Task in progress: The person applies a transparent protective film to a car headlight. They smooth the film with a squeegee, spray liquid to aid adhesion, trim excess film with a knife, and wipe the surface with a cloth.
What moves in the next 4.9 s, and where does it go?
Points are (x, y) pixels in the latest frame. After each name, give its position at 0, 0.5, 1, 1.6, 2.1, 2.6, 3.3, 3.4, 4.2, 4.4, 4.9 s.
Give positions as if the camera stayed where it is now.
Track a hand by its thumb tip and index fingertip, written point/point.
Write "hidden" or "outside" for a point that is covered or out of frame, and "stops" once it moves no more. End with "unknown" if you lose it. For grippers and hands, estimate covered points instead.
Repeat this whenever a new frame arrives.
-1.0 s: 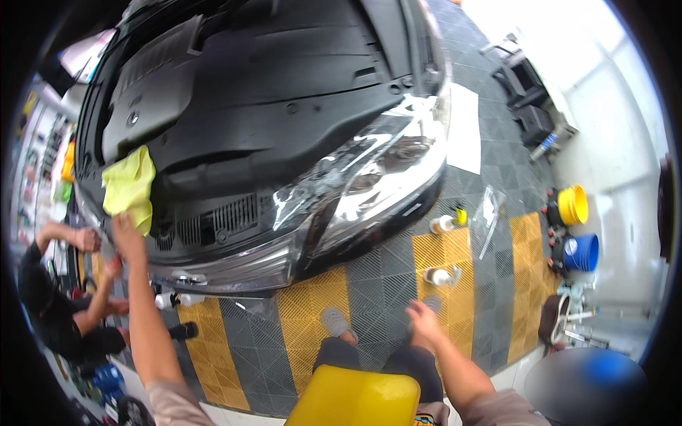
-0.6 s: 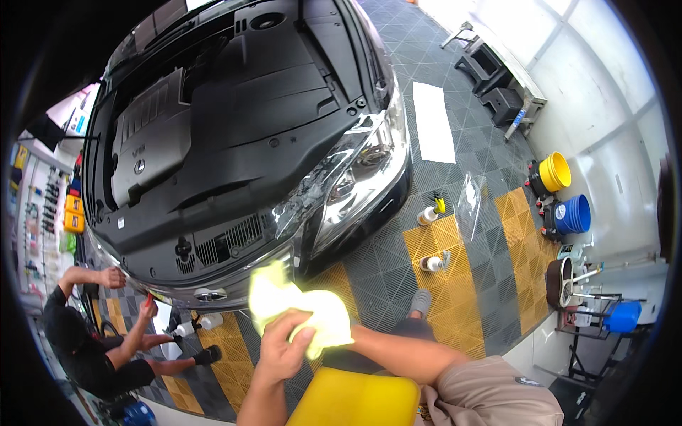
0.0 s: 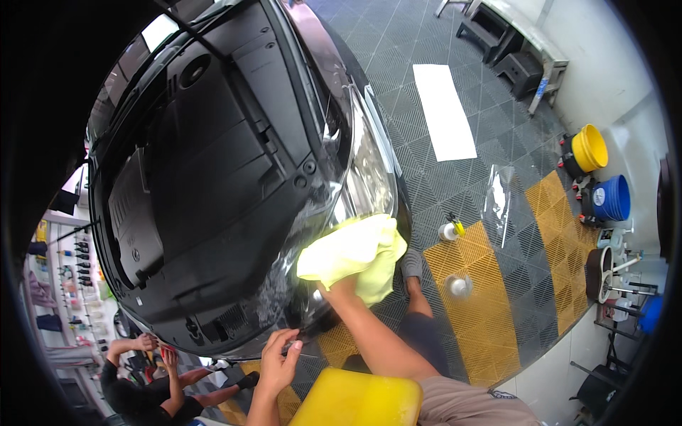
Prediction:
yellow-green microfiber cloth: (357, 253) (345, 68) (339, 166) (283, 328) (298, 335) (195, 269) (180, 259) (181, 255) (185, 249) (183, 248) (175, 252)
yellow plastic squeegee: (359, 399) (359, 399) (359, 399) (359, 399) (359, 399) outside (387, 203) (363, 273) (312, 326) (336, 306) (311, 322)
left hand: (300, 343)/(296, 333) (316, 287)/(312, 278) (299, 352)/(297, 342) (274, 382)/(269, 369) (293, 366)/(293, 348) (204, 289)/(188, 269) (208, 224)/(186, 221) (207, 228)/(184, 223) (221, 213)/(196, 208) (221, 214)/(197, 208) (201, 222)/(181, 214)
right hand: (310, 269)/(317, 248) (342, 73)/(341, 72) (343, 185)/(354, 160) (284, 345)/(284, 345) (298, 368)/(294, 345) outside (389, 209)/(386, 194) (367, 274)/(367, 260) (317, 328)/(313, 314) (341, 313)/(334, 296) (315, 329)/(310, 314)

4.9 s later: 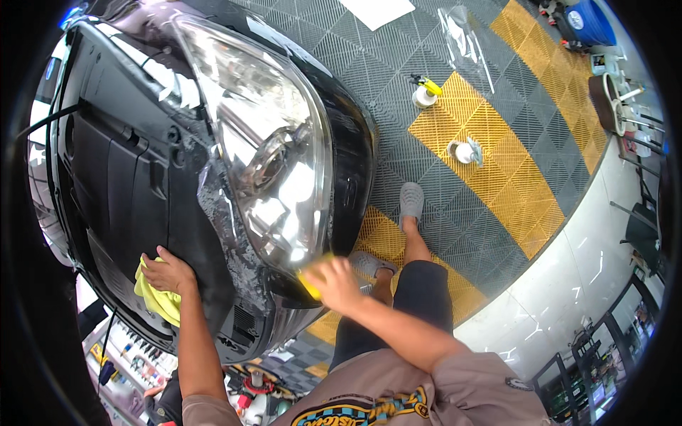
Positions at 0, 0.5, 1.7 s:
yellow plastic squeegee: (313, 279) (284, 92) (353, 243)
right hand: (320, 285)/(305, 273) (317, 88)/(298, 81) (367, 256)/(361, 241)

